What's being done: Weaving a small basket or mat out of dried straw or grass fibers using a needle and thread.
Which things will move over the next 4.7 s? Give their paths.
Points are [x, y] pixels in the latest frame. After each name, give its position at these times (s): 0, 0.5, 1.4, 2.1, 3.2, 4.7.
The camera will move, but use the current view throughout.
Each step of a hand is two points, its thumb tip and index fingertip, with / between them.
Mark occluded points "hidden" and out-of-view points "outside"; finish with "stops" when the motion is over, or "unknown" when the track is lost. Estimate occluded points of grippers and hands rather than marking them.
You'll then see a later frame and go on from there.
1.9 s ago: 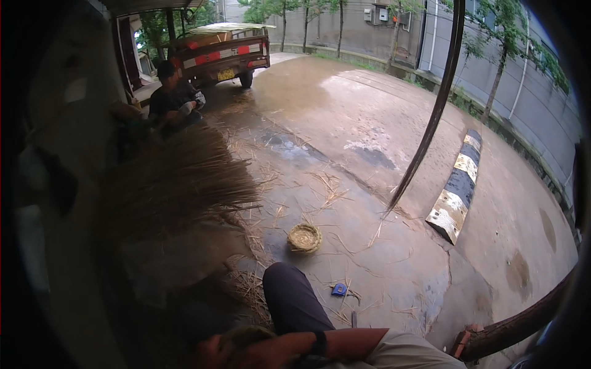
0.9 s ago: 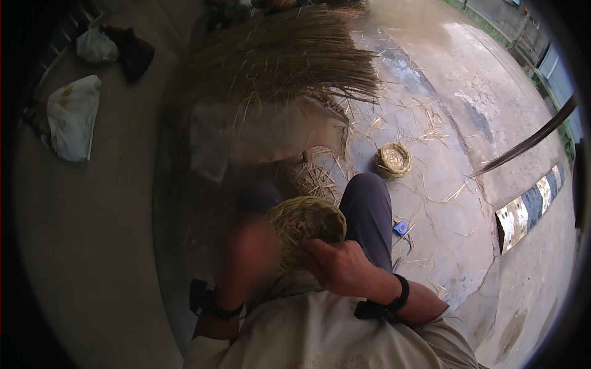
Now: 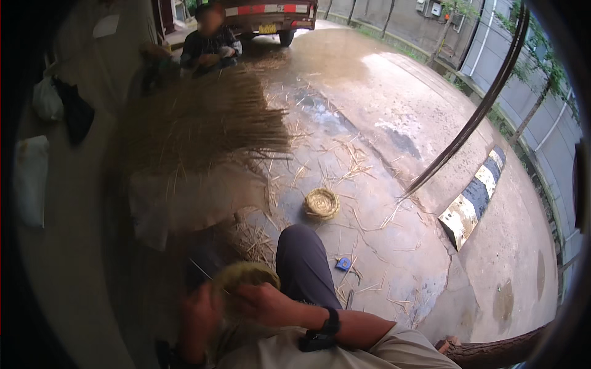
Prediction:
unfinished woven straw basket: [246, 288] [246, 310] [229, 316] [254, 317] [255, 307] [245, 298]
long metal needle with thread: [201, 270] [218, 262] hidden hidden hidden [241, 305]
left hand: [217, 296]/[211, 286] [236, 310]/[234, 302] [199, 315]/[199, 305] [235, 303]/[239, 285] [230, 315]/[229, 297] [218, 299]/[215, 294]
right hand: [240, 305]/[238, 302] [232, 286]/[233, 277] [314, 252]/[301, 245] [295, 288]/[286, 287] [223, 350]/[212, 341] [257, 321]/[252, 311]

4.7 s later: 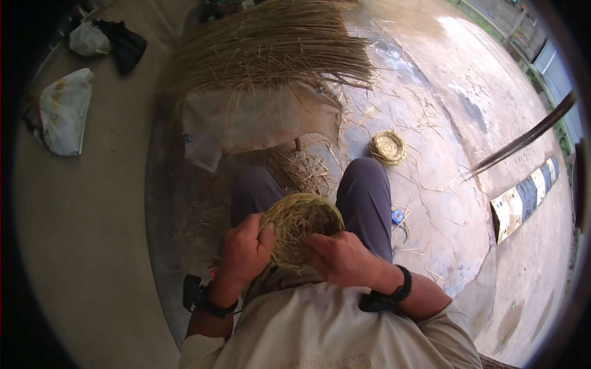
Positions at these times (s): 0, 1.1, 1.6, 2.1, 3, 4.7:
unfinished woven straw basket: [301, 229] [300, 214] [271, 222] [240, 230] [299, 257] [300, 250]
long metal needle with thread: [295, 236] hidden hidden hidden [375, 201] hidden
left hand: [270, 225]/[267, 219] [279, 224]/[275, 220] [293, 238]/[289, 234] [219, 227]/[217, 226] [282, 237]/[290, 216] [275, 235]/[271, 232]
right hand: [308, 257]/[306, 245] [310, 217]/[301, 207] [288, 195]/[282, 178] [451, 144]/[441, 136] [352, 205]/[339, 217] [385, 212]/[371, 216]

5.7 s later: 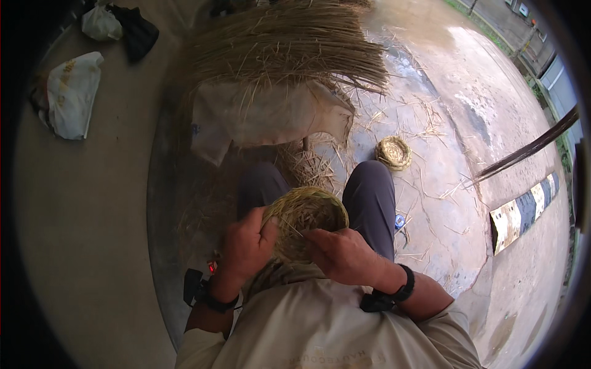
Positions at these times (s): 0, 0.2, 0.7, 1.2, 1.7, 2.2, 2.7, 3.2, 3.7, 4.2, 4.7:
unfinished woven straw basket: [305, 223] [306, 223] [302, 220] [299, 241] [299, 246] [319, 242] [313, 238] [283, 242] [304, 252] [306, 253] [314, 252]
long metal needle with thread: [299, 232] [299, 231] [279, 215] [260, 198] [265, 211] [300, 183] [319, 194] [335, 204] [350, 213] [363, 173] hidden
left hand: [274, 219]/[270, 212] [277, 220]/[272, 212] [271, 221]/[268, 212] [264, 227]/[264, 214] [271, 235]/[270, 223] [293, 224]/[293, 217] [287, 225]/[291, 215] [255, 227]/[258, 213] [285, 229]/[297, 210] [284, 239]/[294, 221] [283, 237]/[289, 220]
right hand: [313, 252]/[307, 237] [312, 250]/[306, 238] [300, 253]/[302, 247] [327, 228]/[334, 183] [326, 243]/[319, 208] [304, 200]/[306, 201] [337, 156]/[327, 156] [431, 163]/[430, 165] [353, 230]/[348, 232] [350, 186]/[341, 205] [379, 155]/[364, 166]

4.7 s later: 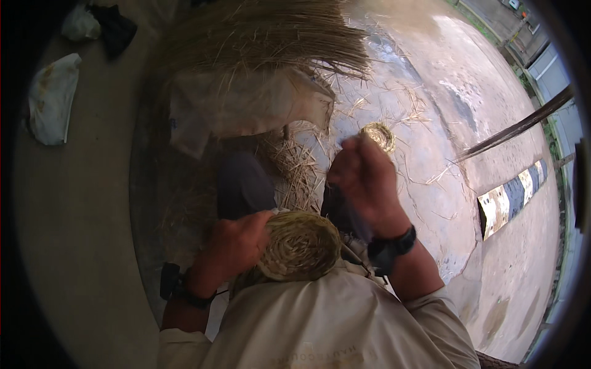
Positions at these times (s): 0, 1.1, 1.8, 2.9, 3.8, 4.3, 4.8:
unfinished woven straw basket: [297, 245] [282, 220] [291, 222] [310, 235] [283, 245] [287, 245] [286, 249]
long metal needle with thread: hidden [338, 188] [280, 221] [296, 125] [269, 188] [355, 146] [296, 233]
left hand: [265, 231]/[270, 213] [251, 209]/[246, 202] [261, 215]/[256, 206] [279, 229]/[284, 212] [261, 225]/[265, 200] [269, 224]/[278, 203] [259, 236]/[260, 217]
right hand: [362, 140]/[346, 153] [352, 216]/[344, 205] [297, 242]/[299, 236] [286, 167]/[287, 165] [294, 198]/[281, 189] [337, 159]/[316, 171] [316, 213]/[322, 222]

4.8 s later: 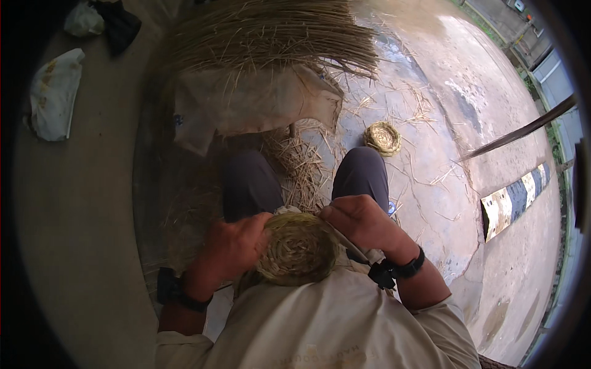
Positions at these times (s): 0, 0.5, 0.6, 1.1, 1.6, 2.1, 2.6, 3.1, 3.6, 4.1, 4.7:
unfinished woven straw basket: [295, 248] [304, 236] [297, 235] [278, 229] [285, 223] [297, 215] [300, 208] [311, 234] [288, 228] [301, 249] [307, 248]
long metal needle with thread: [308, 232] [233, 327] [253, 315] [268, 268] [281, 227] [279, 219] [254, 186] [283, 158] [280, 171] [277, 185] hidden
left hand: [267, 235]/[268, 215] [274, 233]/[275, 210] [267, 232]/[266, 209] [248, 217]/[245, 213] [253, 215]/[248, 204] [265, 216]/[257, 205] [262, 213]/[255, 196] [288, 222]/[292, 207] [256, 219]/[258, 200] [274, 229]/[279, 205] [287, 228]/[299, 207]
right hand: [326, 212]/[331, 221] [255, 294]/[241, 293] [269, 301]/[257, 299] [370, 206]/[352, 195] [299, 247]/[291, 232] [293, 242]/[292, 237] [286, 233]/[290, 229] [288, 181]/[290, 177] [408, 127]/[380, 115] [300, 200]/[284, 191] [356, 160]/[341, 175]

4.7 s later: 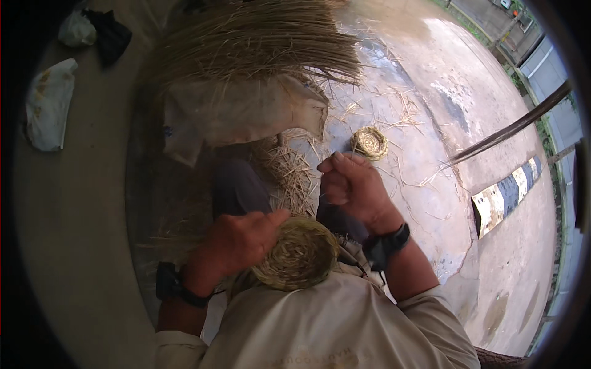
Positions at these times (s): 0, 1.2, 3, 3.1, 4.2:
unfinished woven straw basket: [295, 253] [295, 241] [285, 216] [282, 214] [304, 236]
long metal needle with thread: hidden hidden [272, 220] [270, 220] [277, 171]
left hand: [274, 234]/[285, 213] [270, 236]/[268, 218] [252, 219]/[247, 204] [250, 218]/[245, 203] [273, 232]/[277, 212]
right hand: [337, 165]/[323, 180] [275, 298]/[264, 292] [287, 246]/[289, 239] [289, 247]/[291, 240] [280, 194]/[283, 194]

